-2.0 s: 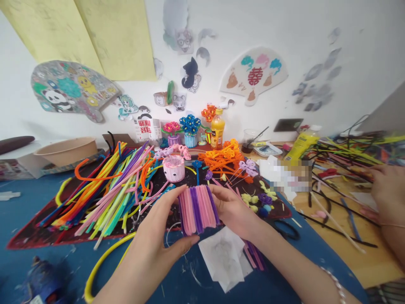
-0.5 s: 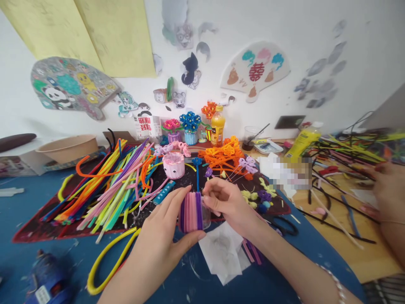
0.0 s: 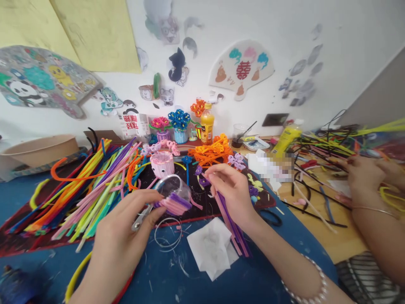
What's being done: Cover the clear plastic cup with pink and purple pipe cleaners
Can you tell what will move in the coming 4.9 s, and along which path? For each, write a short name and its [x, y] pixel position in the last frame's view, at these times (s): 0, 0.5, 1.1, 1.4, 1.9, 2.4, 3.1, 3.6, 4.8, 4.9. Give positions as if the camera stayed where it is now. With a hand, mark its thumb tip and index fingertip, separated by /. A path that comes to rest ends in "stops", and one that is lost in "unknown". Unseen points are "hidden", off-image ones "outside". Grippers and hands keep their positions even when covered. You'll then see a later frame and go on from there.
clear plastic cup with pink and purple pipe cleaners: [172, 196] [160, 201] [162, 196] stops
short pink pipe cleaner pieces: [196, 205] [188, 199] [177, 218] [176, 220] [177, 217] [177, 218] [177, 217] [179, 228] [177, 225] [177, 225]
left hand: [163, 205]/[162, 202] [162, 206]/[159, 201] [174, 214]/[173, 213] [169, 215]/[172, 221] [172, 220]/[175, 211] [171, 219]/[171, 215] [171, 215]/[172, 213] [173, 219]/[175, 222] [176, 208]/[173, 221] [176, 209]/[173, 224]
right hand: [207, 174]/[206, 176] [194, 205]/[194, 208] [177, 223]/[180, 227] [178, 222]/[187, 230] [175, 224]/[186, 231] [178, 226]/[181, 230] [178, 225]/[179, 227] [184, 241]/[182, 255] [174, 254]/[182, 242] [174, 255]/[182, 244]

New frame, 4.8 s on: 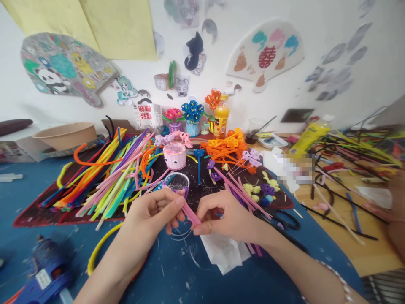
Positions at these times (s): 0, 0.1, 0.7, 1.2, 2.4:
short pink pipe cleaner pieces: [191, 215] [191, 215] [191, 216] [193, 224] [191, 225]
left hand: [191, 198]/[187, 210] [191, 199]/[187, 213] [195, 205]/[188, 214] [194, 206]/[185, 219] [153, 254]/[176, 234]
right hand: [189, 243]/[195, 232] [189, 244]/[195, 234] [187, 235]/[190, 233] [191, 229]/[190, 229] [201, 224]/[204, 235]

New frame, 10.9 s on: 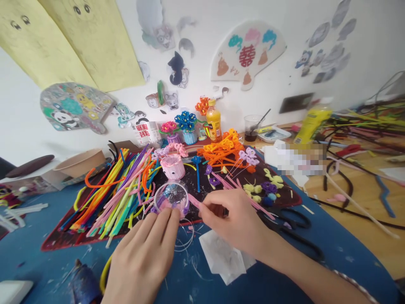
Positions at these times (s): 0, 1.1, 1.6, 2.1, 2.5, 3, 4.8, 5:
clear plastic cup with pink and purple pipe cleaners: [171, 202] [175, 201] [173, 200] [180, 242] [180, 248] stops
short pink pipe cleaner pieces: [196, 202] [192, 208] [190, 211] [190, 232] [191, 238] [191, 240] [196, 243] [194, 241]
left hand: [163, 233]/[177, 214] [164, 248]/[183, 225] [161, 260]/[182, 230] [170, 235]/[175, 232] [174, 236]/[179, 238] [175, 234]/[178, 233] [179, 238]/[179, 243] [176, 237]/[179, 238]
right hand: [200, 206]/[215, 226] [191, 215]/[199, 230] [184, 223]/[192, 231] [188, 224]/[184, 200] [185, 234]/[179, 216] [183, 238]/[181, 219] [183, 236]/[182, 213] [184, 254]/[180, 211]

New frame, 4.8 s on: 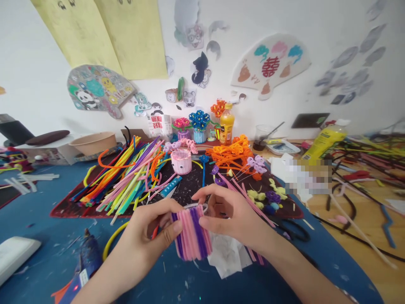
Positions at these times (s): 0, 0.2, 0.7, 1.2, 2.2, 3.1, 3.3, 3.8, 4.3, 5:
clear plastic cup with pink and purple pipe cleaners: [192, 232] [190, 231] [189, 231] [189, 225] [192, 222] [192, 221] [191, 220] [193, 224] [194, 224] [193, 228]
short pink pipe cleaner pieces: [204, 229] [203, 227] [201, 229] [197, 226] [199, 222] [198, 220] [198, 219] [202, 224] [202, 224] [203, 228]
left hand: [190, 221]/[187, 227] [188, 220]/[187, 223] [187, 218]/[187, 216] [194, 217]/[194, 205] [193, 216]/[199, 203] [195, 223]/[199, 195] [195, 220]/[198, 196] [195, 217]/[200, 202] [196, 216]/[200, 201] [199, 219]/[201, 208]
right hand: [195, 220]/[193, 201] [194, 236]/[190, 199] [193, 240]/[194, 220] [192, 224]/[198, 222] [199, 228]/[202, 221] [199, 236]/[201, 220] [195, 230]/[202, 221] [192, 227]/[206, 223] [194, 225]/[205, 223] [193, 221]/[205, 224]

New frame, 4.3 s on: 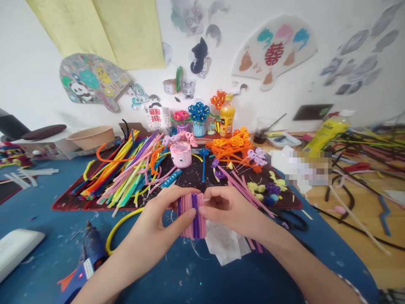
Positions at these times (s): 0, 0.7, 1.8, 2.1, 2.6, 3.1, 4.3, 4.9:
clear plastic cup with pink and purple pipe cleaners: [193, 215] [193, 219] [194, 212] [195, 213] [195, 212] [196, 212] [185, 207] [159, 209]
short pink pipe cleaner pieces: [202, 215] [203, 219] [203, 210] [205, 212] [206, 210] [206, 210] [194, 208] [167, 214]
left hand: [195, 208]/[199, 194] [198, 211]/[200, 200] [204, 224]/[199, 193] [206, 226]/[200, 193] [196, 228]/[201, 188] [201, 224]/[200, 187] [173, 224]/[174, 198] [172, 223]/[149, 198]
right hand: [193, 217]/[204, 214] [192, 212]/[204, 216] [198, 236]/[207, 211] [201, 240]/[211, 212] [203, 240]/[207, 212] [201, 238]/[208, 211] [191, 205]/[198, 204] [164, 198]/[172, 200]

